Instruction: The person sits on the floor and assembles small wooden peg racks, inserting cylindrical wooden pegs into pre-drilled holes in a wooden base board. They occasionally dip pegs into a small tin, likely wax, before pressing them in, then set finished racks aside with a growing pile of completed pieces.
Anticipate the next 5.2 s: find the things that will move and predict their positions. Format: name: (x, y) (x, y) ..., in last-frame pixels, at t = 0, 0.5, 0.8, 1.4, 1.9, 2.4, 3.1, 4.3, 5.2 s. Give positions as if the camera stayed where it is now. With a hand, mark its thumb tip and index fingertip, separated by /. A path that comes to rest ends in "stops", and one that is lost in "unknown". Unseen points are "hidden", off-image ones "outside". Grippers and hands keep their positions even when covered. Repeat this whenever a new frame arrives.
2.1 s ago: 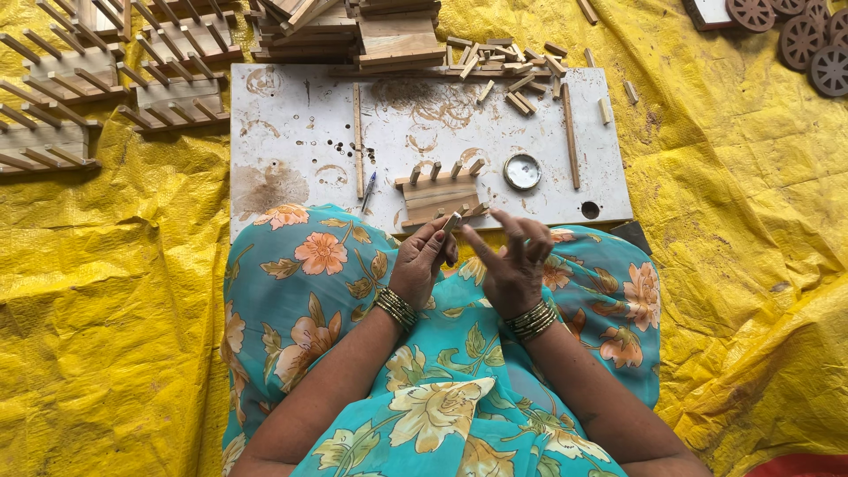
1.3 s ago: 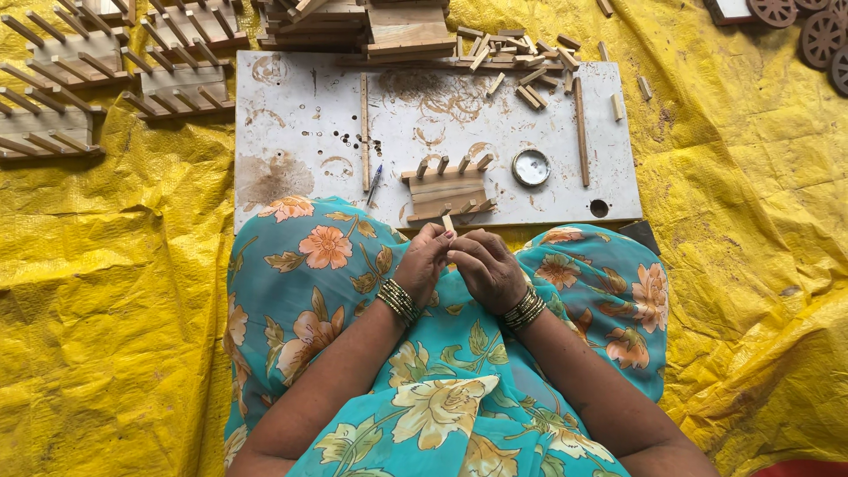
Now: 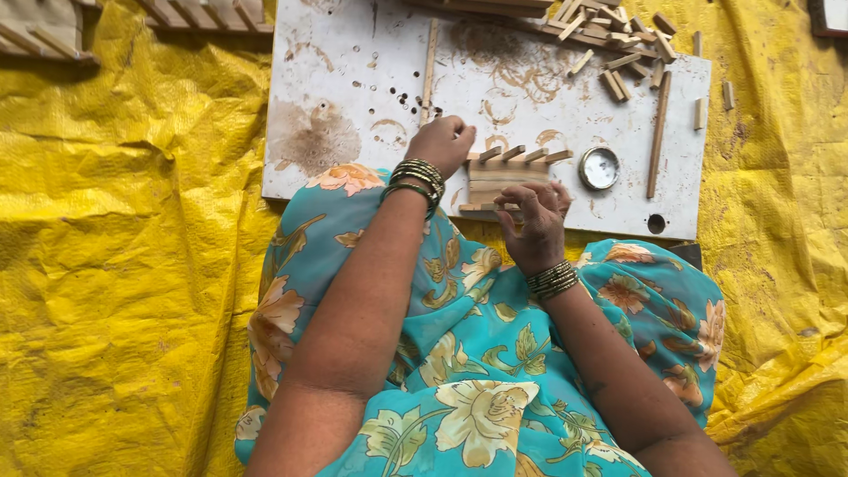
left hand: (475, 128)/(467, 138) (484, 136)/(476, 144) (482, 139)/(475, 147) (483, 143)/(474, 148) (482, 144)/(474, 151) (481, 145)/(473, 151) (480, 146)/(474, 151) (478, 147)/(471, 152) (472, 146)/(465, 151)
right hand: (501, 210)/(506, 192) (496, 209)/(498, 201) (494, 211)/(495, 205) (493, 211)/(493, 205) (492, 213)/(491, 206) (490, 213)/(490, 205) (493, 213)/(495, 208) (489, 216)/(491, 204) (505, 208)/(515, 192)

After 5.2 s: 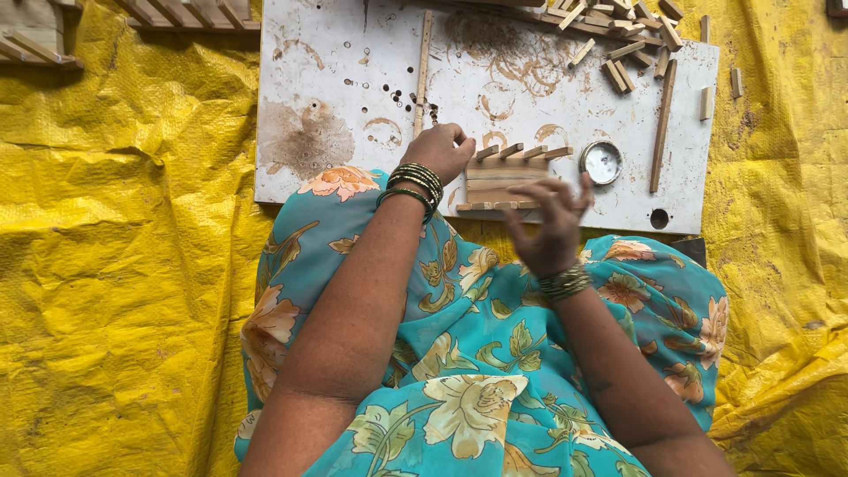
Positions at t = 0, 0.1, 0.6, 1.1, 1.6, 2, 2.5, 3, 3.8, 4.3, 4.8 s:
wooden rack with upright pegs: (506, 180) (506, 180) (506, 180) (506, 180) (506, 181) (503, 183) (526, 171) (561, 166) (467, 92) (478, 71) (495, 61)
pale wooden peg: (486, 205) (486, 205) (486, 205) (486, 205) (486, 204) (483, 209) (516, 198) hidden hidden hidden hidden
left hand: (470, 143)/(463, 147) (467, 143)/(458, 148) (428, 142)/(427, 153) (431, 148)/(433, 123) (446, 154)/(451, 144) (447, 157)/(453, 149) (479, 138)/(489, 137) (479, 192)/(493, 172) (375, 165)/(383, 136) (368, 144)/(386, 120) (383, 139)/(400, 107)
right hand: (503, 207)/(514, 191) (565, 193)/(569, 183) (602, 194)/(612, 178) (547, 193)/(548, 175) (536, 199)/(531, 177) (545, 200)/(540, 177) (570, 185)/(572, 166) (642, 130)/(642, 99) (585, 194)/(591, 165) (567, 194)/(570, 167) (561, 193)/(563, 171)

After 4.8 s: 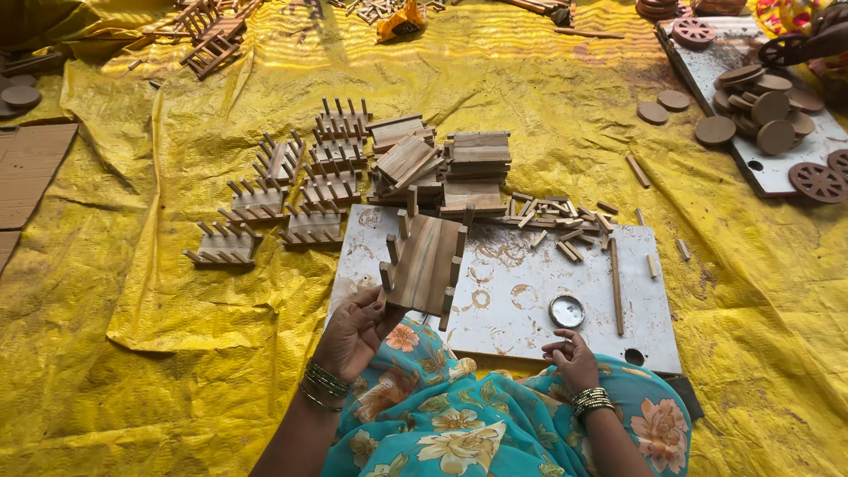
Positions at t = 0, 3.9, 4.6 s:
wooden rack with upright pegs: (425, 262) (212, 311) (212, 311)
left hand: (377, 302)/(392, 286) (204, 359)/(212, 359) (222, 312)/(221, 320)

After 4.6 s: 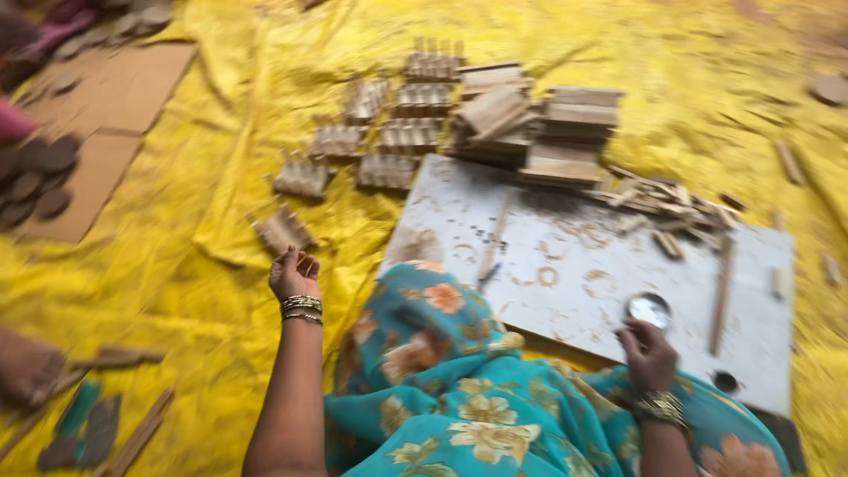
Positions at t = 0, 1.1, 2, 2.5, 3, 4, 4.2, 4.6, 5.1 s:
wooden base board with side rails: hidden (485, 160) (550, 263) (558, 293) (557, 298) stops
left hand: (289, 240)/(288, 247) (520, 185)/(514, 176) (518, 272)/(517, 275) (523, 311)/(521, 304) (516, 308)/(518, 304) (520, 314)/(519, 304) (517, 312)/(515, 300) (520, 303)/(512, 300) (527, 324)/(528, 291)
right hand: (624, 330)/(627, 322) (592, 341)/(588, 331) (615, 335)/(611, 326) (629, 335)/(625, 326) (635, 336)/(631, 327) (609, 344)/(602, 315) (606, 339)/(604, 314) (604, 337)/(602, 316) (653, 285)/(684, 261)

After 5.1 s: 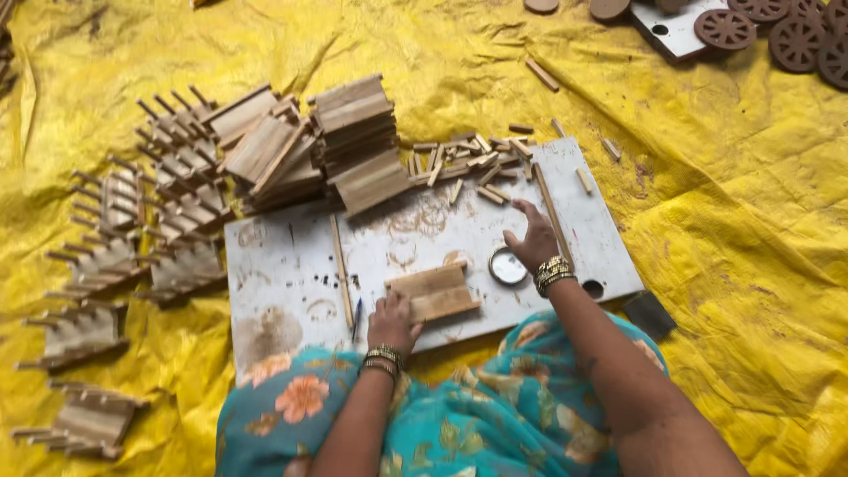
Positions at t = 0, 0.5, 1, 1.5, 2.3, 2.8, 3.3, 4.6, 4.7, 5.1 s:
brown wooden peg: hidden hidden hidden (511, 228) (578, 283) (764, 289) (728, 372) (440, 323) (422, 317) (424, 315)
small bunch of wooden pegs: (493, 193) (490, 195) (501, 223) stops
left hand: (422, 323)/(407, 293) (416, 337)/(408, 313) (405, 330)/(400, 306) (405, 351)/(399, 337) (451, 356)/(444, 339) (495, 422)/(502, 381) (469, 417)/(475, 376) (436, 334)/(435, 329) (424, 325)/(424, 319) (425, 320)/(423, 315)
right hand: (500, 229)/(511, 195) (487, 206)/(482, 177) (522, 211)/(514, 185) (518, 229)/(519, 202) (592, 305)/(588, 269) (754, 325)/(749, 290) (720, 372)/(742, 364) (484, 286)/(482, 269) (532, 244)/(515, 229) (538, 273)/(510, 244)

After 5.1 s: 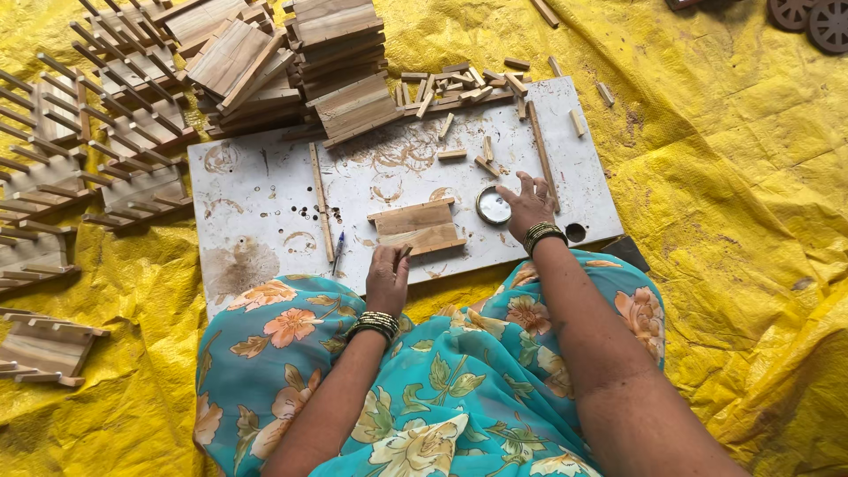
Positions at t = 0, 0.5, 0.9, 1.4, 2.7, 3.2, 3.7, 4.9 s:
brown wooden peg: (404, 252) (413, 254) (416, 253) (417, 252) (423, 255) (427, 252) (429, 250) (429, 245)
left hand: (405, 258)/(403, 252) (416, 260)/(412, 255) (419, 260)/(416, 256) (423, 255)/(418, 252) (428, 257)/(426, 251) stops
right hand: (519, 216)/(493, 186) (516, 219)/(488, 191) (529, 201)/(504, 180) (528, 205)/(507, 181) (517, 206)/(500, 183) (459, 252)/(436, 243) (465, 251)/(434, 244) (469, 248)/(438, 242)

